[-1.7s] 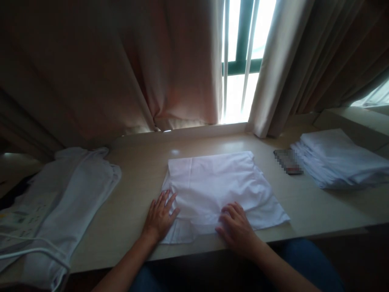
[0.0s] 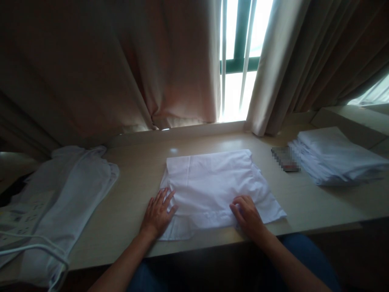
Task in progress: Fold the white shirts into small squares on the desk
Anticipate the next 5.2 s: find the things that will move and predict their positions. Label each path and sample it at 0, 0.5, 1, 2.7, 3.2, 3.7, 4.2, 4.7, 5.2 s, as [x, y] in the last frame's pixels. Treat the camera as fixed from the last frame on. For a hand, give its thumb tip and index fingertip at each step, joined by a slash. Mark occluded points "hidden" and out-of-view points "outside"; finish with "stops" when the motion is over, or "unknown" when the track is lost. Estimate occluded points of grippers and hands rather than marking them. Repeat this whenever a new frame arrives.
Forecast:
white shirt: [214, 192] [214, 192] [214, 192] [207, 211] [227, 203] [252, 199] [251, 197] [248, 201] [225, 207]
left hand: [176, 207]/[175, 193] [176, 207]/[175, 192] [194, 244]/[196, 225] [164, 203]/[166, 198] [202, 173]/[201, 160] [288, 179]/[273, 164] [238, 225]/[228, 207] [225, 210]/[222, 205] [198, 220]/[197, 209]
right hand: [234, 206]/[233, 208] [230, 214]/[230, 210] [233, 213]/[232, 203] [206, 196]/[209, 181] [229, 171]/[216, 171] [264, 156]/[253, 167] [259, 177]/[253, 176] [259, 185]/[249, 175] [230, 170]/[228, 171]

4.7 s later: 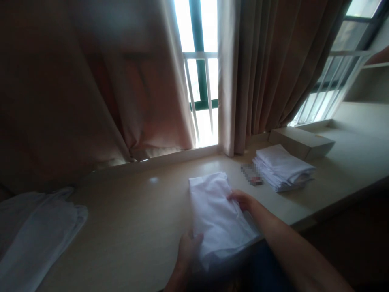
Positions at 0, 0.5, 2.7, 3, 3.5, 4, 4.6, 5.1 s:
white shirt: [219, 219] [199, 229] [202, 224] [203, 226] [200, 232] stops
left hand: [202, 233]/[199, 229] [176, 250]/[175, 239] [181, 189]/[180, 185] [184, 192]/[182, 186] [195, 211]/[192, 199] [191, 213]/[186, 200] [201, 245]/[197, 222] [200, 240]/[196, 220]
right hand: [229, 202]/[221, 194] [204, 193]/[203, 194] [209, 189]/[208, 188] [208, 189]/[208, 188] [215, 210]/[214, 200] [215, 209]/[216, 197] [215, 209]/[213, 206] [208, 199]/[209, 199]

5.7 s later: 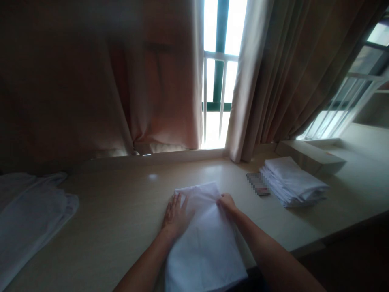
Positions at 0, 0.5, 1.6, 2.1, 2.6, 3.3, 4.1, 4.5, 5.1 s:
left hand: [193, 210]/[188, 197] [192, 212]/[187, 196] [195, 202]/[188, 192] [179, 190]/[181, 190] [177, 188]/[177, 187] [196, 219]/[191, 204] [197, 253]/[200, 231] outside/[170, 278] [170, 291]/[171, 281]
right hand: [219, 202]/[218, 199] [178, 205]/[180, 195] [208, 193]/[213, 185] [208, 192]/[213, 184] [208, 192]/[212, 184] [198, 209]/[203, 195] [211, 214]/[217, 199] [211, 211]/[217, 197] [211, 210]/[216, 196]

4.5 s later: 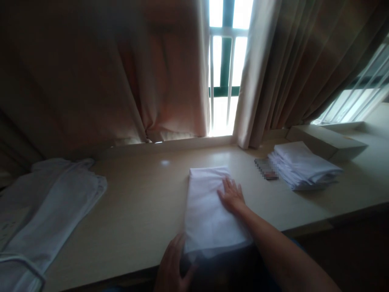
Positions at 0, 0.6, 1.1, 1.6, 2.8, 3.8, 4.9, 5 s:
left hand: [192, 265]/[186, 239] [186, 248]/[186, 241] [186, 259]/[187, 241] [180, 256]/[184, 256] [191, 254]/[209, 241] [203, 209]/[200, 194] [200, 202]/[194, 190] [200, 202]/[194, 190]

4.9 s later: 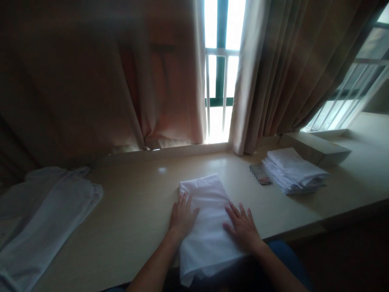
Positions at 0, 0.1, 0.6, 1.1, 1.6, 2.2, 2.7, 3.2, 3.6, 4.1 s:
left hand: [196, 208]/[191, 196] [197, 208]/[191, 196] [196, 208]/[192, 196] [197, 209]/[192, 197] [197, 202]/[193, 192] [201, 226]/[199, 211] unknown
right hand: [225, 224]/[227, 207] [223, 219]/[226, 202] [193, 196]/[193, 188] [216, 181]/[219, 174] [216, 208]/[216, 195] [213, 200]/[215, 189] [209, 222]/[210, 207] [209, 221]/[212, 207] [209, 222]/[211, 207] [211, 229]/[212, 213]

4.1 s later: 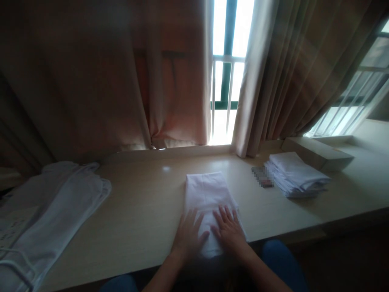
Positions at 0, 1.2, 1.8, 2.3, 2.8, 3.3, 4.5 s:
white shirt: [210, 213] [210, 213] [210, 213] [210, 213] [209, 215] [206, 220] [205, 213]
left hand: [206, 233]/[203, 214] [206, 220]/[204, 206] [202, 195]/[200, 184] [200, 191]/[198, 182] [192, 202]/[188, 206] [190, 207]/[191, 206] [214, 223]/[212, 205]
right hand: [213, 226]/[214, 211] [209, 216]/[210, 204] [210, 193]/[213, 181] [212, 187]/[213, 179] unknown

